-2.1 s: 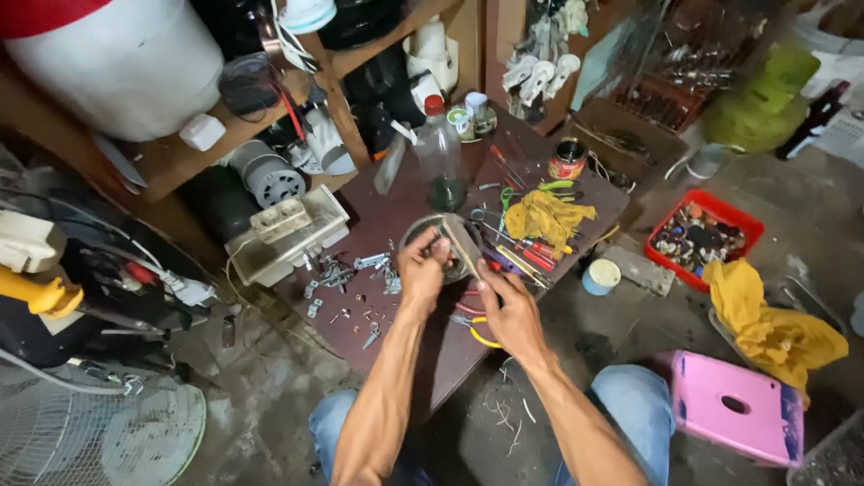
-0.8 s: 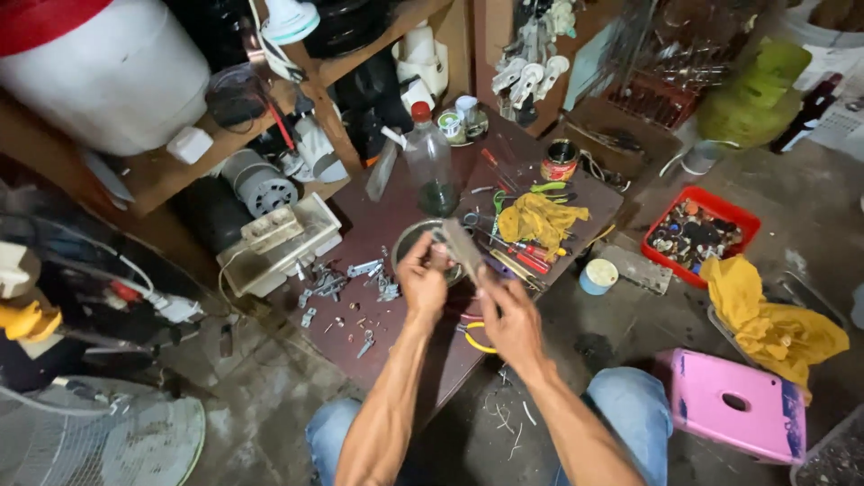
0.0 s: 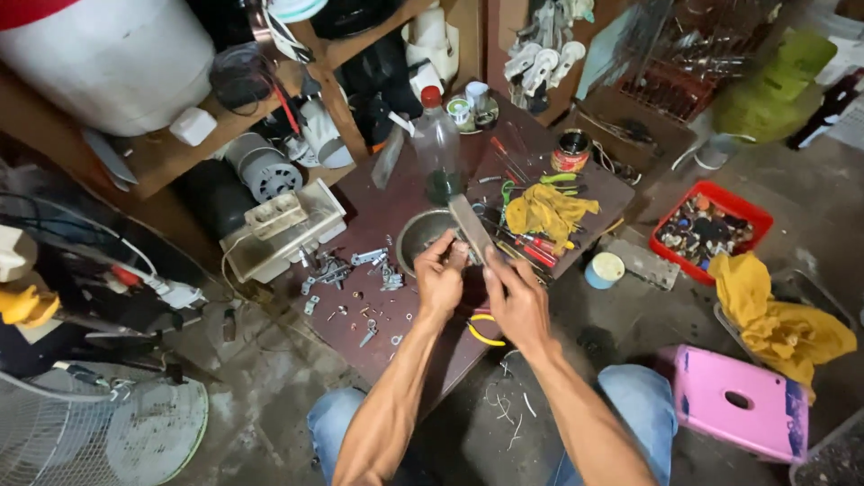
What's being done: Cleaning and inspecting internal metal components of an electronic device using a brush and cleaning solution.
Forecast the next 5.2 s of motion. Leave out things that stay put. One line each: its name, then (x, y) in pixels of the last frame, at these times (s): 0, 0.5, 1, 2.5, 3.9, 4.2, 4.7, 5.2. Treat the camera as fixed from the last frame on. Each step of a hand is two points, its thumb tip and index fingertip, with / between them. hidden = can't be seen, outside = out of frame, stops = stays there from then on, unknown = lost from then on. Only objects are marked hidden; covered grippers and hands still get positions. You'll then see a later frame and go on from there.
left hand: (462, 245)/(453, 228) (463, 246)/(455, 229) (461, 244)/(452, 228) (457, 250)/(449, 233) (469, 242)/(471, 238) (472, 244)/(470, 234) (468, 245)/(472, 236) (468, 248)/(473, 244)

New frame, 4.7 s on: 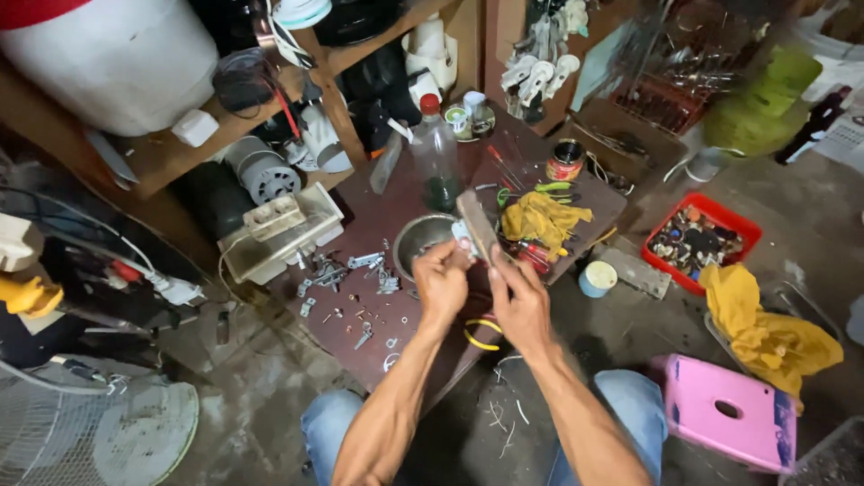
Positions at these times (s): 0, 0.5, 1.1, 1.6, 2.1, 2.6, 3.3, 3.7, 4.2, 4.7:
small metal bracket plate: (462, 236) (460, 241) (434, 222) (463, 248) (479, 253) (476, 252) (452, 228) (470, 252) (465, 255) (385, 236)
long flat sanding stick: (486, 242) (481, 244) (502, 272) (494, 266) (518, 288) (496, 244) (526, 246) (507, 267) (502, 261) (596, 199)
left hand: (464, 249)/(468, 240) (465, 252)/(469, 247) (428, 229)/(433, 226) (457, 254)/(458, 245) (467, 272)/(472, 247) (479, 258)/(468, 246) (461, 232)/(446, 218) (464, 246)/(456, 239) (462, 246)/(455, 241) (375, 240)/(370, 235)
right hand: (493, 273)/(492, 253) (489, 275)/(487, 257) (517, 302)/(515, 282) (513, 294)/(510, 271) (523, 289)/(522, 270) (502, 273)/(499, 255) (535, 281)/(535, 261) (514, 295)/(511, 276) (512, 292)/(507, 281) (587, 221)/(597, 221)

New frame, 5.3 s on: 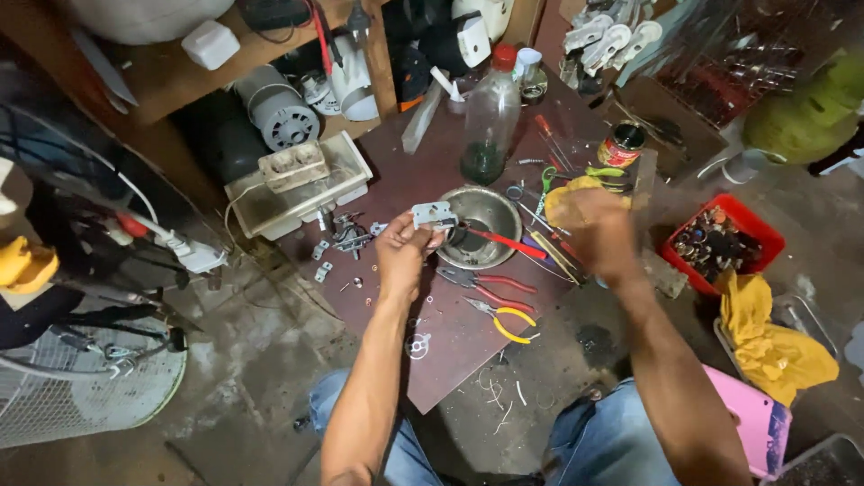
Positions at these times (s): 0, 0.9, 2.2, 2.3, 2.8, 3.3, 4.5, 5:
small metal bracket plate: (433, 216) (460, 226) (464, 232) (463, 235) (457, 233) (461, 229) (462, 224) (462, 222)
clear plastic bottle with red cap: (491, 117) (491, 117) (491, 117) (491, 117) (491, 117) (491, 117) (491, 117) (519, 106)
left hand: (428, 227)/(419, 214) (451, 235)/(446, 212) (453, 237)/(462, 224) (452, 236)/(461, 218) (443, 248)/(436, 222) (446, 245)/(440, 219) (453, 229)/(443, 208) (447, 222)/(441, 215)
right hand: (558, 219)/(565, 202) (502, 245)/(497, 239) (512, 256)/(504, 245) (508, 260)/(500, 250) (513, 252)/(508, 244) (512, 264)/(504, 257) (484, 162)/(556, 113) (487, 140)/(531, 97)

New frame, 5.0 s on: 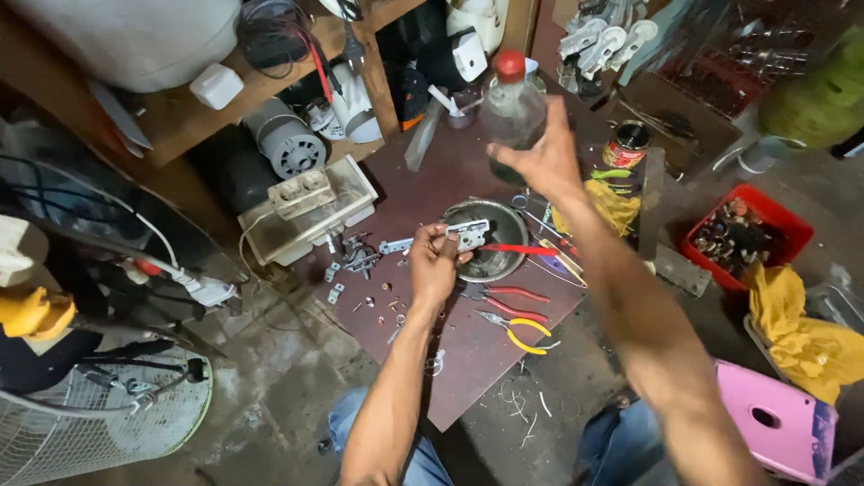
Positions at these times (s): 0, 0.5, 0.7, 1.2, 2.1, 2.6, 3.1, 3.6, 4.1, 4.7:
small metal bracket plate: (467, 235) (474, 238) (474, 239) (481, 238) (480, 237) (479, 243) (474, 239) (480, 238) (481, 236) (483, 246)
clear plastic bottle with red cap: (513, 117) (605, 169) (619, 162) (611, 150) (613, 145) (612, 149) (600, 182) (519, 103) (493, 118) (496, 120)
small yellow rag: (607, 209) (607, 209) (607, 209) (607, 209) (607, 209) (607, 209) (607, 209) (607, 209) (607, 209) (654, 196)
left hand: (452, 236)/(446, 229) (472, 241)/(467, 222) (469, 245)/(475, 227) (476, 241)/(485, 229) (480, 243)/(480, 220) (489, 242)/(495, 229) (486, 235)/(494, 227) (488, 226)/(491, 234) (490, 239)/(482, 220) (481, 227)/(483, 215)
right hand: (483, 153)/(525, 108) (590, 207)/(561, 162) (575, 186)/(554, 172) (550, 176)/(535, 169) (548, 169)/(535, 163) (552, 176)/(535, 168) (585, 217)/(566, 167) (496, 136)/(539, 73) (471, 163)/(507, 126) (599, 193)/(604, 182)

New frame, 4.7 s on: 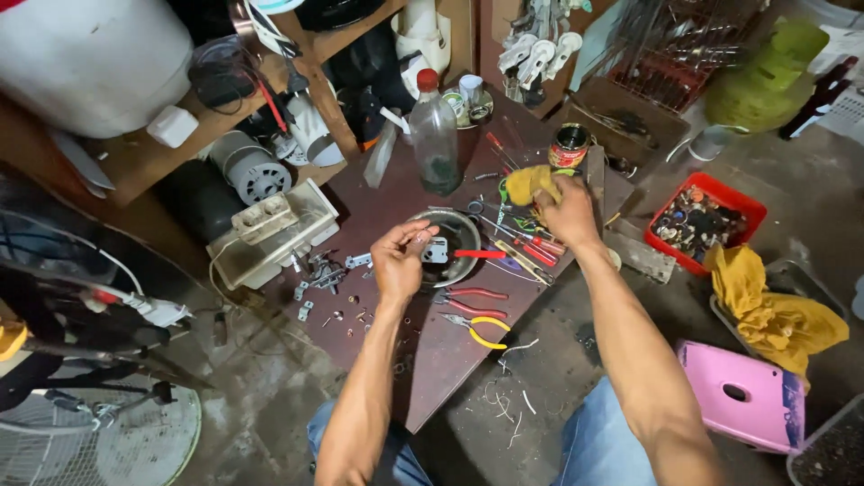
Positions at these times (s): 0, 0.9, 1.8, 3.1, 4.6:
small metal bracket plate: (432, 250) (460, 231) (503, 239) (490, 217) (483, 226)
small yellow rag: (533, 186) (551, 267) (511, 288) (491, 264) (510, 278)
left hand: (429, 232)/(429, 221) (438, 220)/(431, 216) (471, 217)/(468, 226) (472, 241)/(462, 203) (479, 224)/(485, 225)
right hand: (542, 192)/(547, 182) (534, 231)/(523, 232) (503, 262)/(509, 266) (493, 234)/(505, 239) (496, 195)/(504, 178)

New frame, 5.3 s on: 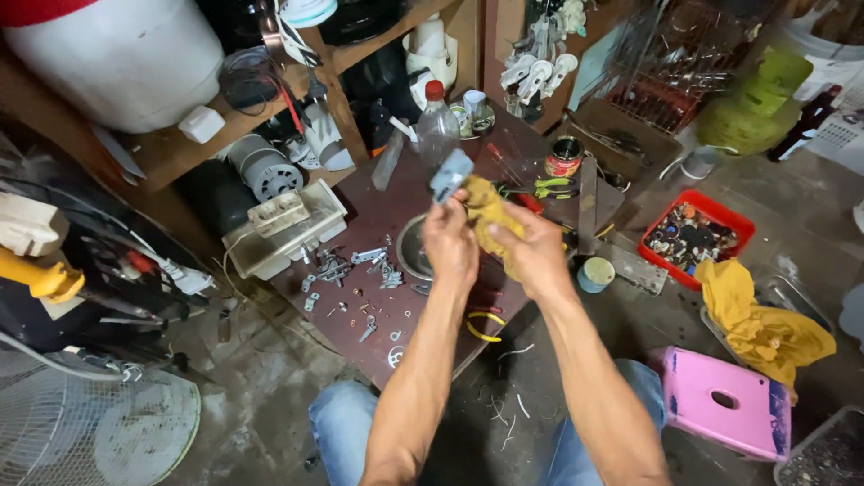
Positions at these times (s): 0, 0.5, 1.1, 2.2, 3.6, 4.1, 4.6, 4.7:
small metal bracket plate: (451, 175) (463, 194) (477, 216) (457, 257) (500, 310) (472, 299) (372, 223) (378, 223)
small yellow rag: (494, 219) (492, 210) (519, 226) (595, 215) (508, 276) (530, 281) (563, 327) (571, 329)
left hand: (459, 193)/(463, 189) (491, 227)/(491, 232) (479, 234)/(474, 218) (457, 273)/(453, 260) (487, 283)/(512, 316) (458, 284)/(481, 291) (364, 215)/(374, 219) (369, 209)/(369, 223)
right hand: (489, 227)/(500, 200) (489, 221)/(505, 185) (533, 214)/(537, 198) (617, 212)/(610, 202) (509, 257)/(507, 250) (539, 266)/(538, 255) (572, 299)/(582, 291) (588, 304)/(590, 301)

